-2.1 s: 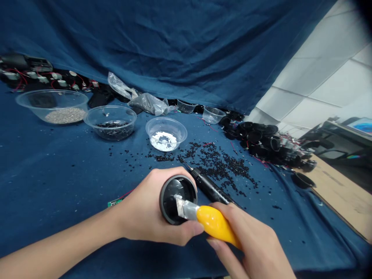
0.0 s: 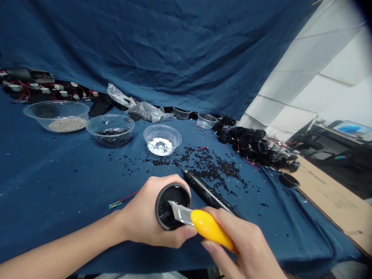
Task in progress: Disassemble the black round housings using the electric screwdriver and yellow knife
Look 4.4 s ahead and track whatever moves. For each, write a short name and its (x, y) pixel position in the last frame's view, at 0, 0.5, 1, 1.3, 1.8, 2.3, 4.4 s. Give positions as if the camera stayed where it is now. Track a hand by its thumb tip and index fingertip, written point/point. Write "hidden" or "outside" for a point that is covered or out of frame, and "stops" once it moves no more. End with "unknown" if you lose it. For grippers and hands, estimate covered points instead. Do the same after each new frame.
left hand: (193, 229)/(188, 205) (196, 236)/(191, 208) (193, 229)/(189, 206) (195, 233)/(190, 207) (193, 229)/(189, 206) (193, 228)/(190, 206) (198, 241)/(191, 197)
right hand: (212, 239)/(206, 215) (209, 242)/(201, 226) (208, 240)/(201, 221) (209, 241)/(201, 226) (208, 240)/(199, 227) (210, 239)/(199, 232) unknown

